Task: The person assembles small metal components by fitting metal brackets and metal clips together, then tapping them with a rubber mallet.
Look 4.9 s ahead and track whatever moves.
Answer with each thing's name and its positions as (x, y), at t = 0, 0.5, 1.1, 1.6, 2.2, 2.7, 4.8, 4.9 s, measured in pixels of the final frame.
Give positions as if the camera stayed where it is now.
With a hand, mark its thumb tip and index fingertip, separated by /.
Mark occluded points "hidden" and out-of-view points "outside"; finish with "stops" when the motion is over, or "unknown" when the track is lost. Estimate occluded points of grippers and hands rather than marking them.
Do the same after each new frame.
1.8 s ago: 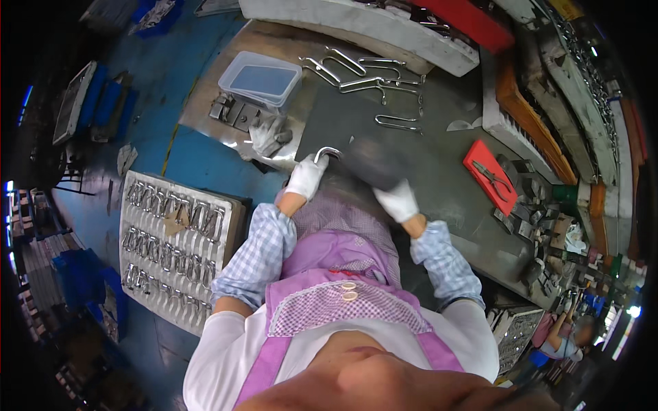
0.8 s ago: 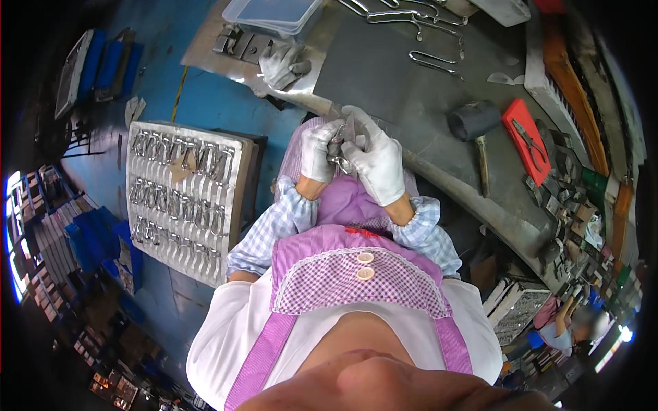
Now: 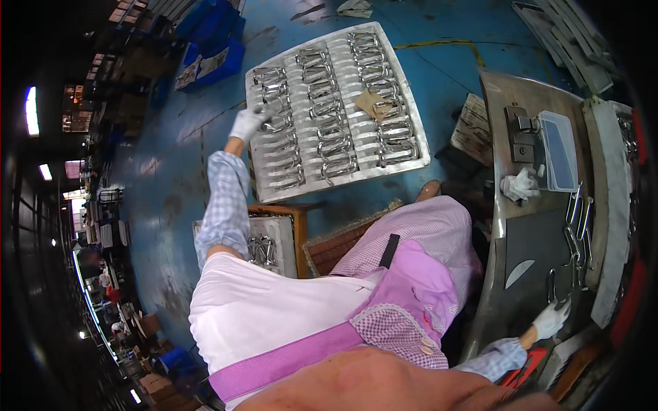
black rubber mallet: (516, 338) (516, 338) (516, 338) (516, 338) (534, 319) (529, 336) hidden hidden
chrome U-shaped bracket: (273, 113) (278, 97) (267, 101) stops
chrome U-shaped bracket: (552, 286) (552, 286) (552, 286) (526, 284) (513, 245) (502, 246) (272, 124) (272, 123)
left hand: (273, 112)/(268, 116) (271, 106)/(271, 100) (259, 102)/(262, 97) (497, 270)/(520, 263) (512, 250)/(508, 241) (506, 250)/(503, 241) (264, 130)/(267, 126) (264, 129)/(267, 125)
right hand: (562, 298)/(573, 298) (553, 308)/(565, 306) (560, 297)/(562, 298) (541, 297)/(541, 289) (523, 325)/(522, 322) (518, 339)/(526, 338) (541, 266)/(546, 257) (541, 266)/(546, 257)

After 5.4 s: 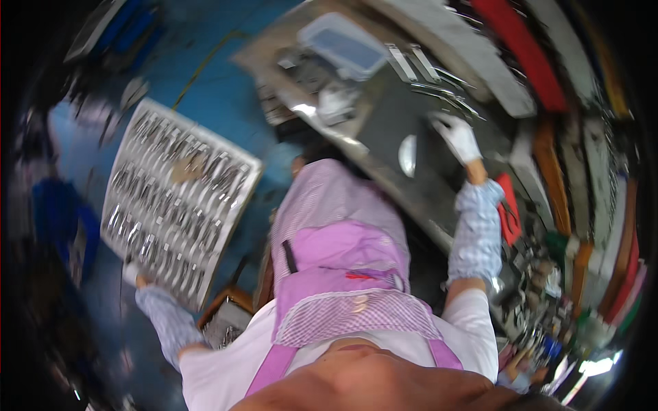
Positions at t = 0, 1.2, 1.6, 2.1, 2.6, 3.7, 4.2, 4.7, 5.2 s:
black rubber mallet: hidden (489, 183) (484, 184) (483, 184) (487, 191) (468, 178) (467, 180) (475, 186) (475, 186)
half-moon metal plate: (408, 155) (408, 155) (408, 155) (408, 155) (395, 171) (418, 167) (418, 167) (413, 173) (388, 185)
chrome U-shaped bracket: (436, 117) (410, 160) (378, 141) (390, 162) (371, 186) (381, 136) (379, 146) (379, 180) (375, 199)
left hand: (135, 253)/(135, 246) (406, 172)/(403, 169) (378, 146)/(363, 145) (391, 177)/(381, 172) (369, 170)/(375, 168) (380, 140)/(360, 141) (364, 153)/(363, 149) (376, 172)/(384, 171) (376, 180)/(382, 181)
right hand: (438, 122)/(436, 113) (483, 191)/(490, 176) (463, 193)/(462, 181) (463, 186)/(473, 180) (395, 177)/(404, 153) (467, 179)/(457, 187) (463, 192)/(472, 186) (409, 184)/(418, 166) (387, 202)/(394, 170)

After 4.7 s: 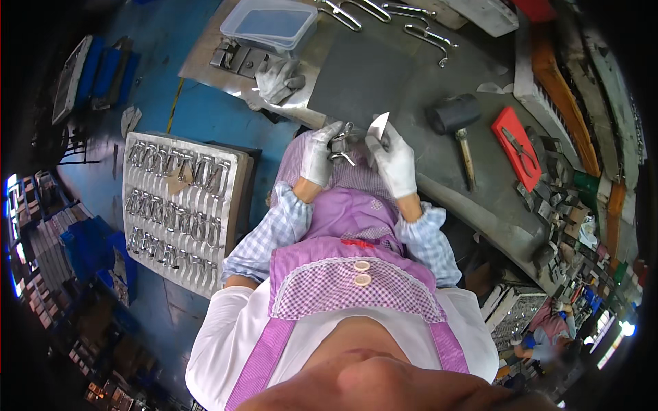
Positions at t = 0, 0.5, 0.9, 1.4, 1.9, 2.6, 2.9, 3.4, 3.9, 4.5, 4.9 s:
black rubber mallet: (458, 125) (458, 125) (458, 125) (458, 125) (458, 125) (458, 125) (461, 126) (434, 87) (462, 113) (467, 123) (467, 123)
half-moon metal plate: (377, 127) (347, 149) (362, 121) (362, 121) (362, 121) (362, 121) (362, 121) (362, 121) (362, 121) (351, 135) (335, 143)
chrome U-shaped bracket: (341, 145) (334, 168) (228, 206) (171, 274) (180, 267) hidden hidden hidden hidden hidden hidden
chrome U-shaped bracket: (430, 38) (430, 38) (440, 36) (448, 35) (455, 46) (344, 122) (329, 129) (335, 101) (332, 114) (329, 155) (321, 164)
left hand: (338, 137)/(346, 133) (332, 147)/(342, 145) (241, 190)/(242, 193) (175, 275)/(172, 271) (185, 267)/(184, 263) (379, 154)/(388, 119) (347, 141)/(338, 132) (336, 104)/(342, 110) (335, 118)/(333, 121) (324, 141)/(332, 142) (319, 143)/(328, 146)
right hand: (372, 141)/(381, 118) (345, 169)/(345, 131) (415, 90)/(413, 72) (466, 43)/(472, 42) (479, 56)/(483, 57) (399, 130)/(390, 134) (470, 145)/(484, 139) (432, 117)/(419, 120) (469, 138)/(473, 129) (348, 149)/(354, 127) (336, 161)/(342, 121)

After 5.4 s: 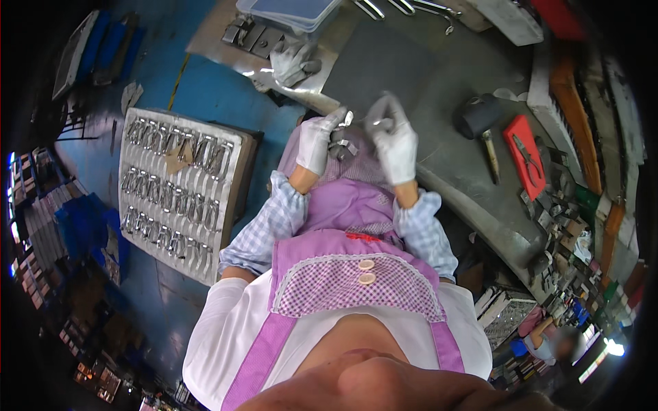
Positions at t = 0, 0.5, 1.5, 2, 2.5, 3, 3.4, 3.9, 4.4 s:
black rubber mallet: (481, 125) (465, 108) (477, 129) stops
half-moon metal plate: (378, 115) (399, 117) (388, 130) (347, 147) (398, 102) stops
chrome U-shaped bracket: (342, 136) (367, 94) (351, 142) (335, 168) (236, 192) (190, 259) (192, 255) (194, 252) hidden
left hand: (344, 123)/(345, 123) (362, 91)/(364, 99) (348, 128)/(355, 126) (332, 144)/(342, 141) (229, 185)/(240, 186) (192, 274)/(191, 265) (193, 260)/(191, 252) (197, 264)/(191, 263) (188, 258)/(179, 251)
right hand: (378, 131)/(385, 100) (461, 122)/(458, 124) (385, 132)/(397, 110) (345, 160)/(349, 124) (436, 85)/(442, 68) (391, 42)/(386, 31) (396, 52)/(388, 42) (399, 54)/(390, 41) (439, 15)/(436, 4)

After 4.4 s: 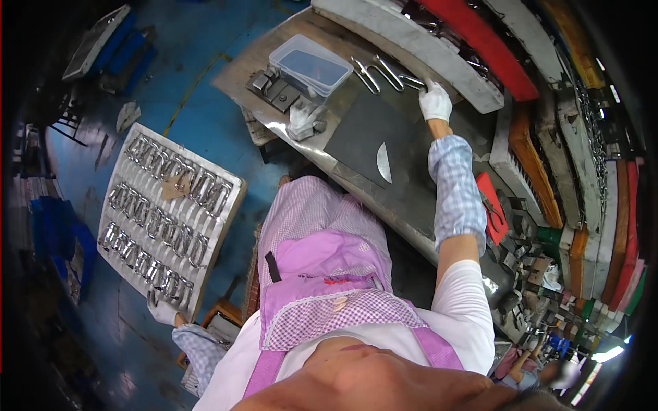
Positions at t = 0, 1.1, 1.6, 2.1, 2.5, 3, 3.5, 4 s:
half-moon metal plate: (383, 162) (383, 162) (383, 162) (383, 162) (383, 162) (353, 179) (344, 188) (379, 165)
chrome U-shaped bracket: (413, 83) (424, 124) (357, 163) (346, 157) (353, 171) (333, 195) (330, 202) (344, 165)
left hand: (165, 297)/(157, 288) (353, 159)/(357, 144) (359, 174)/(353, 178) (334, 170)/(338, 162) (355, 175)/(349, 180) (329, 183)/(335, 180) (326, 185)/(333, 186) (348, 171)/(336, 158)
right hand: (414, 89)/(413, 80) (435, 126)/(436, 124) (438, 193)/(453, 186) (399, 188)/(401, 179) (415, 178)/(424, 169) (353, 185)/(360, 163) (342, 195)/(345, 169) (450, 193)/(460, 172)

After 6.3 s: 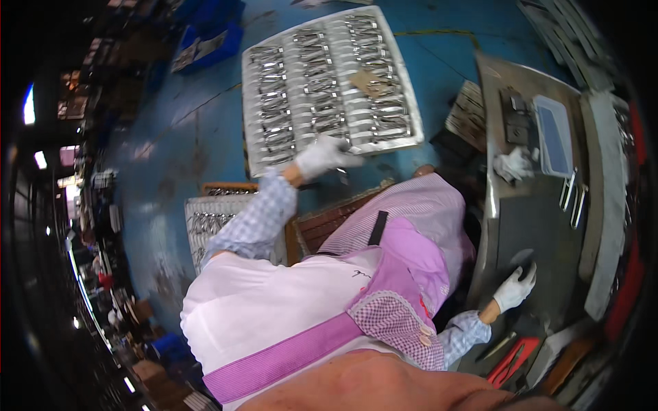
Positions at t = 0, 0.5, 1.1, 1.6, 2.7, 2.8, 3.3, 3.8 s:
chrome U-shaped bracket: (342, 164) (268, 153) (272, 154) hidden hidden hidden hidden hidden
left hand: (360, 163)/(348, 161) (260, 156)/(260, 151) (267, 160)/(271, 152) (287, 110)/(296, 104) unknown
right hand: (523, 268)/(535, 264) (520, 256)/(530, 249) (517, 252)/(528, 243) (524, 258)/(530, 250) unknown

